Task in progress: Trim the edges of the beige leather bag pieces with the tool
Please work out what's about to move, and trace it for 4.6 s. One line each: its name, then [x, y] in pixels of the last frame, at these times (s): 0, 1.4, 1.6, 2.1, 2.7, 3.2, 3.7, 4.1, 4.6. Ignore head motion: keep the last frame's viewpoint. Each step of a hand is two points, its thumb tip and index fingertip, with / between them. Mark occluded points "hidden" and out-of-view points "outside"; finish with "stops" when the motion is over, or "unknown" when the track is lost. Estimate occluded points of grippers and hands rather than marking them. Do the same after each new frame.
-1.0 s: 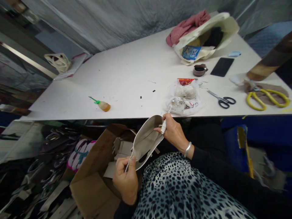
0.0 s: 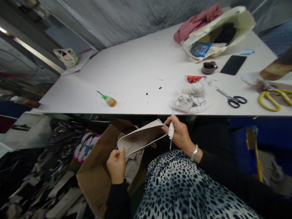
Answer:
beige leather bag piece: [141, 137] [152, 143] [151, 142] [154, 148] [156, 143] [150, 139] [172, 137] stops
white-handled awl tool: [171, 130] [166, 126] [166, 127] [169, 131] [174, 127] [183, 118] [210, 111] [207, 107] [212, 104]
left hand: [124, 148]/[122, 157] [148, 165]/[152, 175] [147, 162]/[152, 174] [138, 136]/[138, 121] [164, 126]/[169, 119] [162, 114]/[162, 114] [186, 117]/[186, 119] [184, 115]/[183, 117] [184, 115]/[182, 117]
right hand: [164, 127]/[167, 126] [157, 125]/[161, 124] [158, 123]/[162, 124] [159, 127]/[163, 126] [165, 121]/[168, 122] [174, 112]/[171, 107] [196, 105]/[196, 105] [194, 102]/[193, 103] [196, 101]/[194, 103]

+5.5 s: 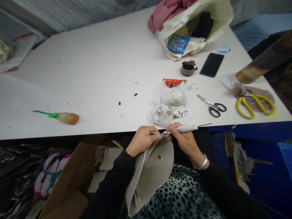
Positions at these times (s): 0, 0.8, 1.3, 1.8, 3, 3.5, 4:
beige leather bag piece: [151, 172] [143, 171] [142, 172] [144, 174] [145, 183] [143, 197] [143, 208]
white-handled awl tool: [186, 128] [189, 129] [185, 130] [183, 126] [179, 163] [173, 165] [158, 163]
left hand: [163, 138]/[160, 139] [153, 130]/[150, 130] [153, 132]/[151, 130] [155, 138]/[154, 136] [154, 139]/[151, 138] [149, 146]/[146, 146] [153, 156]/[152, 158]
right hand: [170, 127]/[168, 132] [175, 123]/[173, 122] [171, 124]/[170, 123] [166, 127]/[165, 132] [161, 152]/[155, 149] [159, 156]/[159, 150] [149, 163]/[153, 159]

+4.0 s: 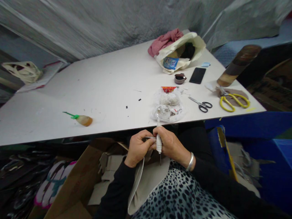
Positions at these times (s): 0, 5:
white-handled awl tool: [159, 142] [172, 150]
left hand: [155, 139]/[154, 141] outside
right hand: [152, 143]/[155, 138] [158, 158]/[165, 147]

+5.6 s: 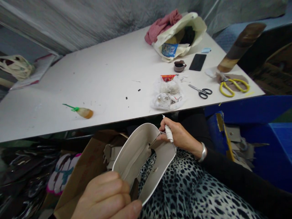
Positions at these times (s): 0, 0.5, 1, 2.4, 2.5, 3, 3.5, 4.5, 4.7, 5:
beige leather bag piece: [143, 159] [135, 155] [139, 142] [156, 133] [156, 133] [155, 134] [157, 137] [157, 137] [156, 136] [155, 135]
white-handled awl tool: [169, 133] [171, 136] [166, 126] [181, 106] [181, 106] [178, 102] [183, 101] [181, 104] [187, 102] [182, 105]
left hand: outside/[138, 216] [116, 116]/[129, 111] [150, 128]/[157, 111] [161, 111]/[161, 114] [162, 112]/[162, 114] [161, 111]/[161, 114] [164, 115]/[163, 116] [165, 117]/[163, 118] [160, 112]/[159, 115] [157, 110]/[155, 113]
right hand: [156, 138]/[163, 131] [159, 135]/[164, 135] [159, 122]/[160, 124] [171, 103]/[169, 102] [170, 103]/[169, 103] [167, 101]/[166, 102] [170, 102]/[169, 107] [168, 107]/[167, 113] [174, 101]/[172, 104] [171, 101]/[170, 103]

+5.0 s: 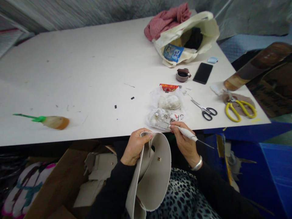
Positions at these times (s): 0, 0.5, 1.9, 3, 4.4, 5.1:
beige leather bag piece: [150, 174] [150, 174] [150, 179] [121, 201] [125, 177] [133, 173]
white-handled awl tool: [187, 133] [178, 132] [181, 151] [184, 169] [166, 182] [160, 180]
left hand: [155, 135]/[151, 136] [155, 135]/[151, 136] [155, 137]/[152, 138] [84, 178]/[76, 182] [91, 183]/[87, 183] [108, 178]/[108, 187]
right hand: [173, 126]/[171, 126] [166, 127]/[165, 126] [162, 148]/[159, 145] [168, 164]/[170, 159] [159, 182]/[164, 182] [162, 174]/[158, 179]

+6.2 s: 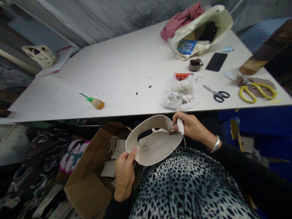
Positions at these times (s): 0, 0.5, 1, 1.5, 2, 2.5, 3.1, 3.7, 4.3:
beige leather bag piece: [154, 140] [153, 143] [155, 143] [145, 150] [147, 146] [133, 148] [165, 143] stops
white-handled awl tool: [180, 125] [174, 127] [175, 125] [166, 128] [166, 117] [204, 106] [197, 104] [186, 106] [194, 104]
left hand: [137, 148]/[138, 150] [140, 151]/[142, 155] [144, 165]/[146, 165] [148, 138]/[152, 116] [159, 121]/[160, 117] [156, 112]/[153, 116] [175, 120]/[174, 122] [175, 119]/[174, 121] [177, 121]/[176, 122]
right hand: [172, 127]/[175, 125] [169, 126]/[172, 124] [169, 123]/[172, 121] [156, 126]/[160, 125] [160, 115]/[163, 116] [191, 100]/[186, 101] [184, 100]/[184, 101] [177, 102]/[177, 102] [183, 105]/[182, 112]

